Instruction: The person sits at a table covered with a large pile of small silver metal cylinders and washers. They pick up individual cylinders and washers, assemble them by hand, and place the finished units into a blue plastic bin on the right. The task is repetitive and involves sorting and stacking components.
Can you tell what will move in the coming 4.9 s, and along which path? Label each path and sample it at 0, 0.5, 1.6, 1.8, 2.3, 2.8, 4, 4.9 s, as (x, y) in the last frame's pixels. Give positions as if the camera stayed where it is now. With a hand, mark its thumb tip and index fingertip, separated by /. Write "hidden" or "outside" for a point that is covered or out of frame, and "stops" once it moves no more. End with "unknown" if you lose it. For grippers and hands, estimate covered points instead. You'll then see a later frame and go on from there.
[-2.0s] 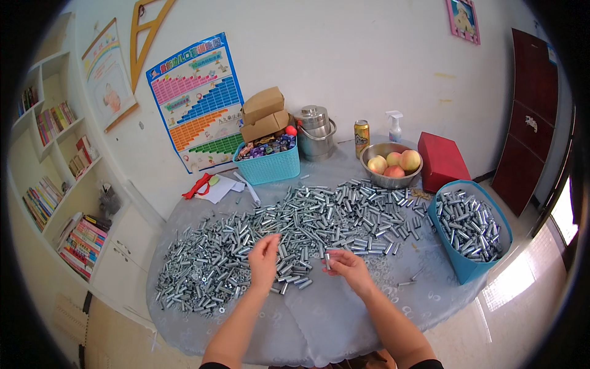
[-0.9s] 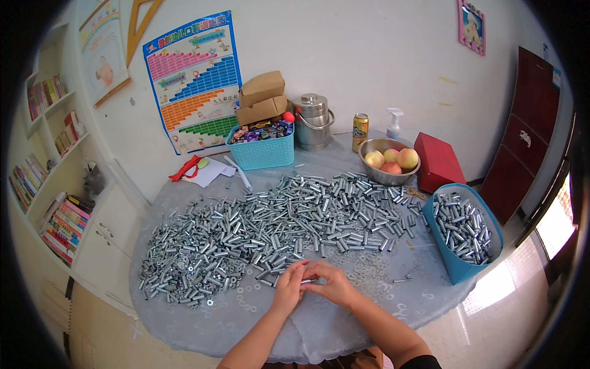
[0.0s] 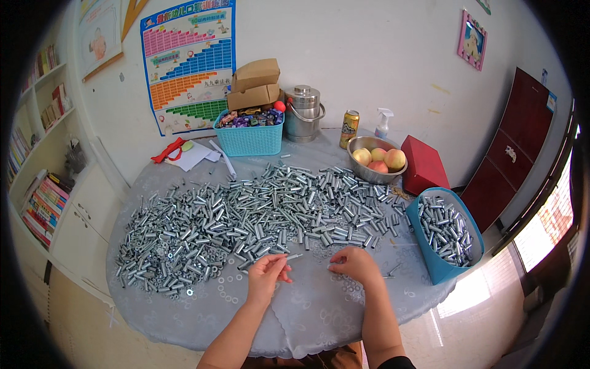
silver metal sleeve: (289, 258) (291, 259) (295, 261) (297, 261) (296, 260) (296, 261) (264, 243) (282, 251)
silver threaded bolt: (299, 256) (300, 256) (304, 259) (306, 258) (304, 258) (304, 259) (268, 238) (288, 247)
left hand: (283, 260)/(286, 256) (284, 261)/(287, 257) (288, 263)/(291, 260) (287, 263)/(291, 261) (286, 262)/(290, 261) (286, 262)/(290, 262) (257, 248)/(261, 247) (274, 253)/(280, 254)
right hand: (334, 268)/(335, 261) (332, 268)/(332, 261) (323, 259)/(326, 254) (313, 258)/(314, 254) (307, 262)/(308, 254) (307, 262)/(306, 254) (301, 234)/(299, 229) (305, 247)/(305, 240)

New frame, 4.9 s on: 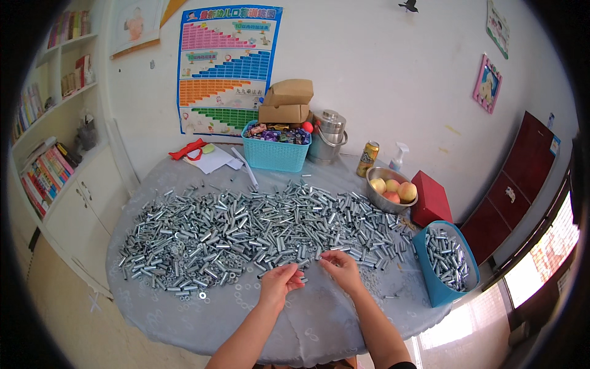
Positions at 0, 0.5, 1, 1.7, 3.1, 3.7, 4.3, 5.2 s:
silver metal sleeve: (301, 265) (307, 271) (319, 278) (308, 271) (457, 270) hidden hidden hidden
silver threaded bolt: (307, 261) (316, 270) (328, 278) (317, 271) hidden hidden hidden hidden
left hand: (293, 266)/(298, 267) (299, 271)/(302, 276) (308, 277)/(313, 280) (299, 271)/(302, 274) (285, 262)/(289, 262) (285, 263)/(289, 262) (288, 265)/(293, 263) (293, 268)/(297, 266)
right hand: (321, 263)/(322, 257) (322, 273)/(322, 266) (325, 271)/(326, 280) (331, 275)/(320, 270) (456, 269)/(457, 265) (390, 298)/(389, 293) (385, 266)/(383, 261) (381, 267)/(381, 262)

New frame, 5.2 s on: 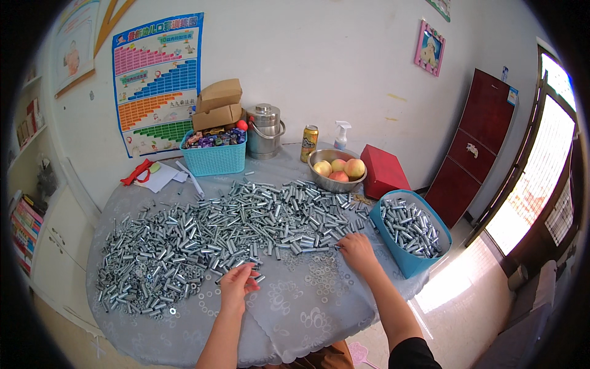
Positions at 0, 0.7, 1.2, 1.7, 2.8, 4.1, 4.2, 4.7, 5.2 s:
silver metal sleeve: (337, 246) (276, 271) (289, 265) (288, 267) (265, 274) (274, 277) (277, 277) stops
silver threaded bolt: hidden hidden (272, 276) (279, 275) (274, 279) (282, 276) (284, 276) stops
left hand: (249, 268)/(253, 266) (276, 280)/(273, 269) (267, 277)/(265, 272) (277, 283)/(275, 279) (268, 275)/(263, 266) (264, 276)/(268, 276) stops
right hand: (342, 250)/(341, 245) (280, 277)/(276, 274) (288, 270)/(286, 257) (288, 269)/(286, 254) (306, 279)/(309, 275) (291, 277)/(288, 276) (293, 274)/(291, 274) (296, 268)/(294, 266) (290, 271)/(289, 268)

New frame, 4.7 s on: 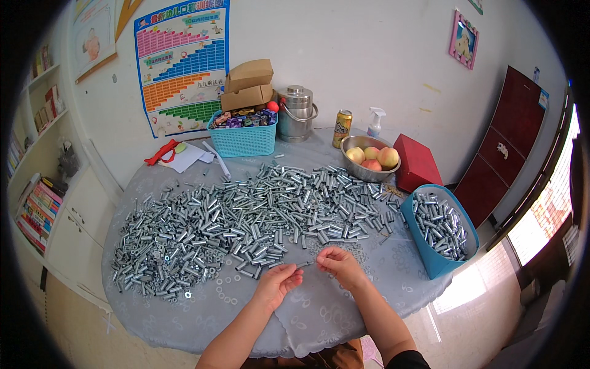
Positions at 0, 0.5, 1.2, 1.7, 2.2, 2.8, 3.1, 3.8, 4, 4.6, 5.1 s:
silver metal sleeve: (301, 266) (302, 265) (281, 256) (229, 233) (180, 238) (194, 247) (211, 255) (249, 266) (252, 269) (249, 265) (255, 267)
silver threaded bolt: (311, 263) (310, 262) (286, 252) (231, 227) (182, 233) (198, 242) (215, 250) (258, 265) (261, 268) (259, 264) (264, 266)
left hand: (291, 267)/(295, 268) (290, 267)/(294, 268) (272, 258)/(277, 257) (220, 240)/(226, 237) (172, 245)/(177, 238) (187, 252)/(191, 246) (203, 256)/(208, 252) (237, 267)/(241, 264) (241, 270)/(245, 267) (238, 267)/(242, 264) (243, 268)/(245, 264)
right hand: (320, 259)/(319, 256) (315, 261)/(313, 258) (374, 228)/(369, 225) (325, 248)/(323, 244) (260, 276)/(256, 272) (216, 278)/(219, 272) (238, 280)/(234, 272) (262, 269)/(260, 260) (266, 268)/(265, 265) (268, 263)/(263, 267) (274, 257)/(268, 262)

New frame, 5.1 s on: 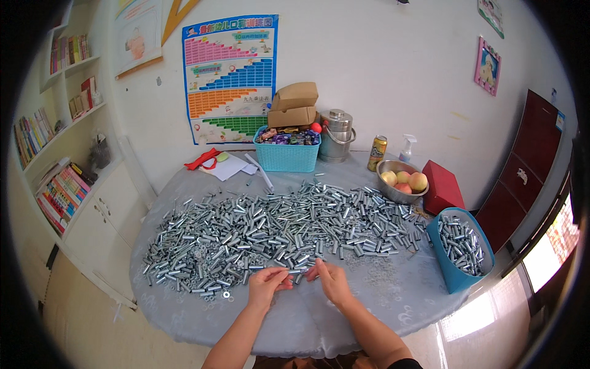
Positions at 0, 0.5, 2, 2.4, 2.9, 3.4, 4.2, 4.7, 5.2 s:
silver metal sleeve: (295, 272) (344, 247) hidden hidden hidden hidden hidden hidden hidden
silver metal sleeve: hidden hidden (362, 249) (354, 250) (350, 251) (341, 260) (334, 269) (325, 265) (326, 266)
silver threaded bolt: hidden hidden hidden hidden (300, 240) (325, 264) (329, 263) (332, 263) (334, 264)
left hand: (284, 273)/(286, 270) (277, 269)/(280, 263) (281, 260)/(282, 254) (296, 233)/(294, 231) (302, 242)/(298, 237) (317, 264)/(317, 261) (325, 268)/(329, 265) (318, 265)/(324, 264) (318, 266)/(324, 264)
right hand: (315, 264)/(308, 269) (343, 252)/(345, 243) (363, 251)/(366, 247) (352, 255)/(355, 248) (354, 253)/(351, 244) (346, 263)/(348, 255) (337, 273)/(338, 266) (377, 264)/(382, 261) (371, 266)/(372, 262)

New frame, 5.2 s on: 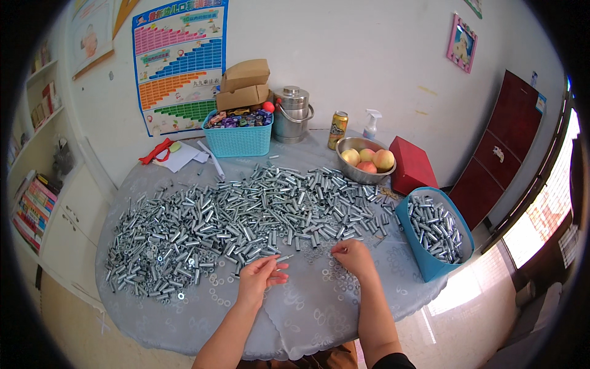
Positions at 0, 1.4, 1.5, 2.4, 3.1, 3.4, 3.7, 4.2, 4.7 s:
silver metal sleeve: (281, 259) (289, 263) (291, 262) (290, 262) (272, 252) (269, 249) (268, 247) (280, 256) (284, 259)
silver threaded bolt: (290, 256) (297, 260) (299, 259) (299, 257) (277, 248) (274, 243) (272, 241) (287, 252) (292, 255)
left hand: (272, 260)/(279, 257) (278, 264)/(286, 262) (280, 265)/(288, 261) (279, 265)/(285, 262) (263, 255)/(269, 254) (259, 253)/(265, 251) (258, 253)/(264, 249) (271, 258)/(277, 260) (272, 260)/(278, 265)
right hand: (334, 255)/(335, 250) (300, 263)/(296, 256) (301, 262)/(297, 254) (306, 255)/(307, 251) (301, 252)/(299, 248) (288, 237)/(290, 233) (283, 236)/(289, 233) (294, 252)/(291, 243) (298, 258)/(292, 249)

